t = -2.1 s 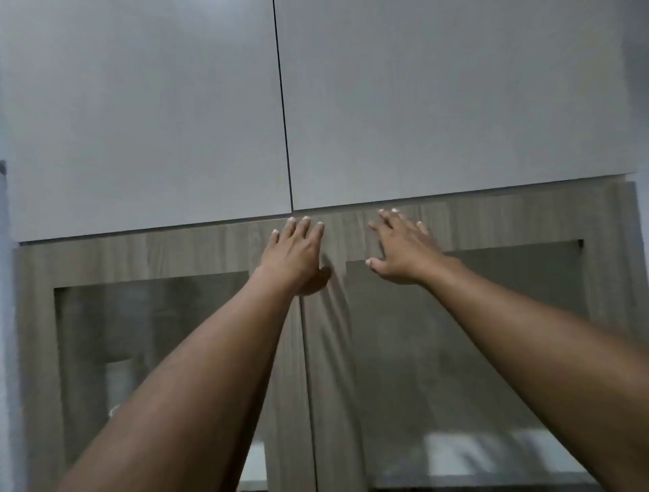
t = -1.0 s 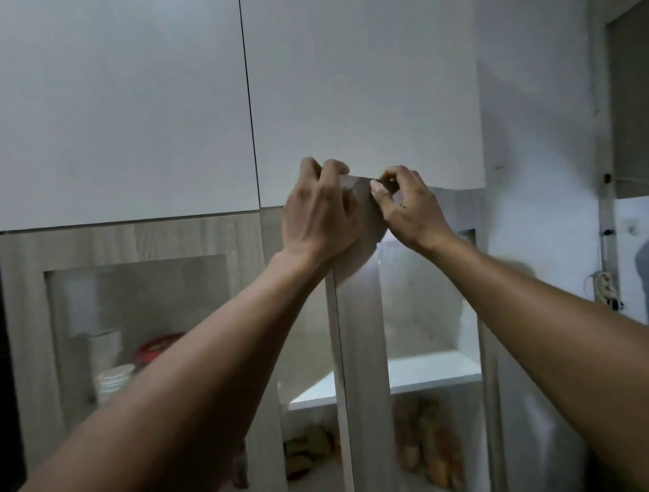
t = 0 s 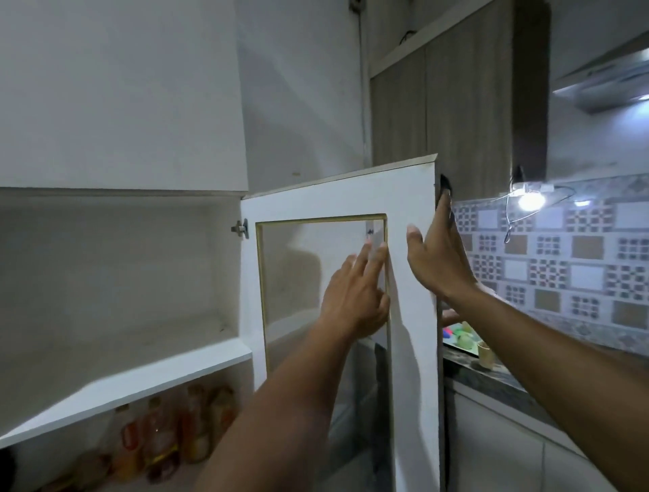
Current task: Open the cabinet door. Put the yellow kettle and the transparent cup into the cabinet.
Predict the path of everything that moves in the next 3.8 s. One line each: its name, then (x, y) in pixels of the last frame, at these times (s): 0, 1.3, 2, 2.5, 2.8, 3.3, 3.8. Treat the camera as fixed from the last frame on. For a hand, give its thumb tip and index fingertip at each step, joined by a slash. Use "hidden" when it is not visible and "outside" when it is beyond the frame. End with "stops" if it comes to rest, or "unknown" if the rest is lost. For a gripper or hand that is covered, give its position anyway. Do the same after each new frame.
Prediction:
wood-framed glass cabinet door: (340, 345) (347, 377) hidden hidden hidden hidden hidden
left hand: (390, 289)/(385, 245) (297, 338)/(298, 296) unknown
right hand: (412, 225)/(444, 191) (310, 286)/(308, 253) unknown

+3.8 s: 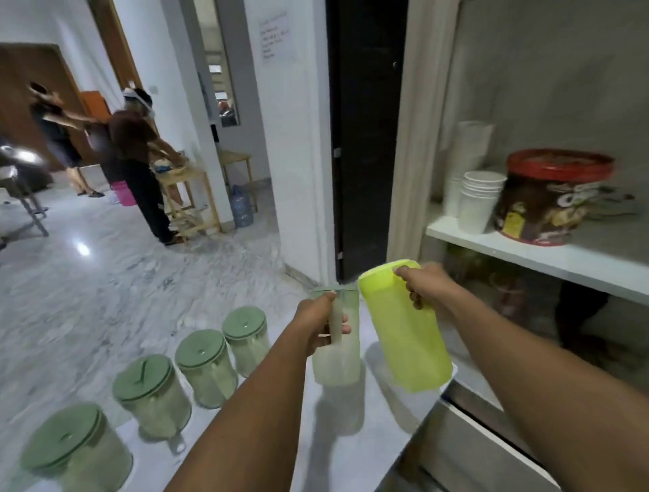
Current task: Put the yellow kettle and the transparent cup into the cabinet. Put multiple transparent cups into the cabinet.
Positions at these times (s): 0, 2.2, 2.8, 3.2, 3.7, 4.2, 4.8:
yellow plastic kettle: (406, 327) outside outside stops
transparent cup with green lid: (336, 336) outside outside stops
transparent cup with green lid: (247, 339) (247, 339) (247, 339) (247, 339) (247, 339) (247, 339) (274, 339)
transparent cup with green lid: (208, 367) (208, 367) (208, 367) (208, 367) (208, 367) (208, 367) (232, 379)
left hand: (334, 296)/(339, 309) outside outside outside (195, 329)/(196, 342) (217, 374)/(213, 388) (228, 353)/(234, 362)
right hand: (393, 272)/(405, 281) outside outside outside (314, 270)/(321, 267) (241, 352)/(261, 350) (276, 331)/(281, 341)

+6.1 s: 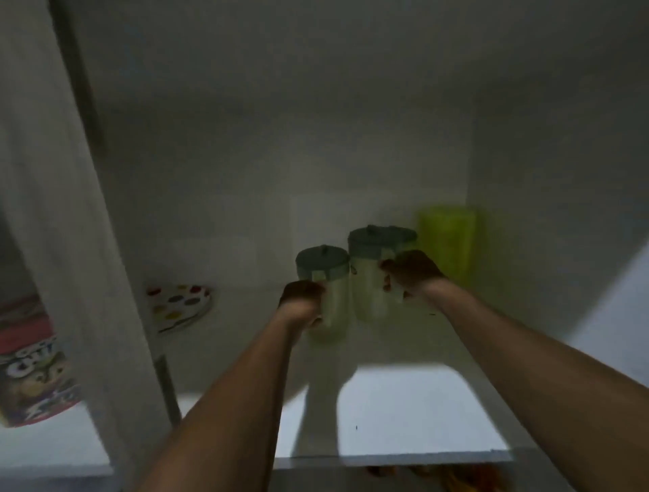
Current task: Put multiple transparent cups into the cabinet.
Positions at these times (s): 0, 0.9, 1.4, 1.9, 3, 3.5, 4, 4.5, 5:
transparent cup with green lid: (371, 272) (358, 260) stops
transparent cup with green lid: (324, 290) (317, 267) stops
left hand: (325, 291)/(328, 295) (315, 258)/(309, 266) (318, 257)/(301, 258) (296, 292)/(290, 301) unknown
right hand: (381, 260)/(383, 275) (350, 257)/(371, 252) (354, 255)/(381, 240) (335, 247)/(333, 256) unknown

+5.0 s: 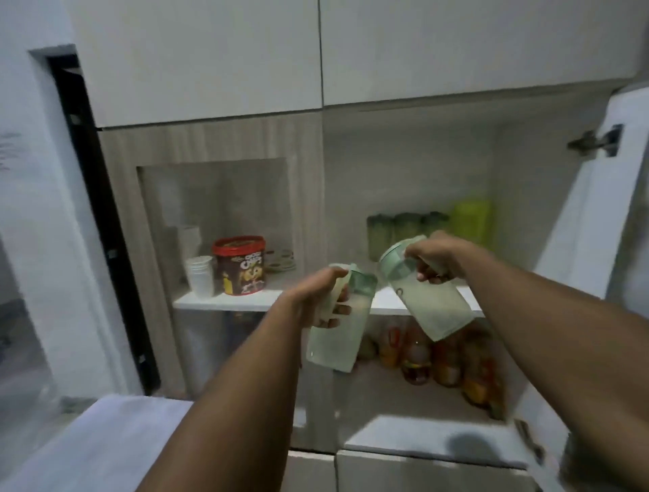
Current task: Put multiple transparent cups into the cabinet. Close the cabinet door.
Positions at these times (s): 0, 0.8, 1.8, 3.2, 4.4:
wood-framed glass cabinet door: (603, 284) (603, 284) (603, 284) (603, 284) outside
transparent cup with green lid: (426, 289) (392, 243) (358, 236) (393, 243) (393, 243)
transparent cup with green lid: (342, 318) (363, 245) (335, 234) (371, 245) (371, 245)
left hand: (348, 274)/(350, 293) (363, 244)/(366, 247) (338, 231)/(322, 231) outside unknown
right hand: (407, 256)/(413, 260) (392, 235)/(390, 239) (351, 232)/(358, 238) outside unknown

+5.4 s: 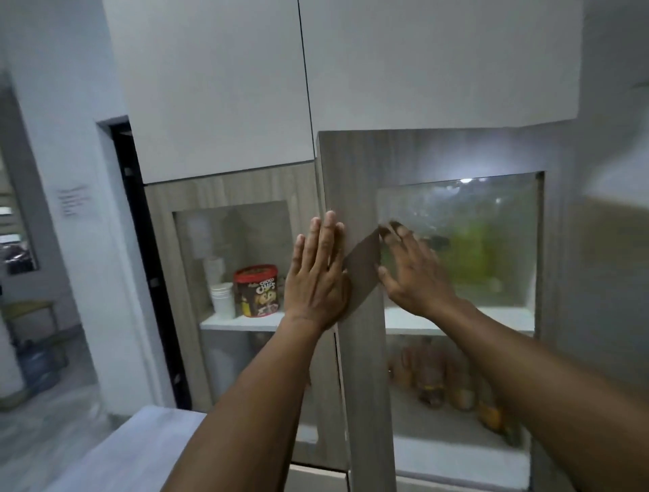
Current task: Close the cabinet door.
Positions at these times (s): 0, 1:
wood-framed glass cabinet door: (446, 325) (428, 274)
left hand: (343, 274)/(335, 229) (335, 285)/(331, 248)
right hand: (378, 267)/(384, 227) (360, 268)/(359, 237)

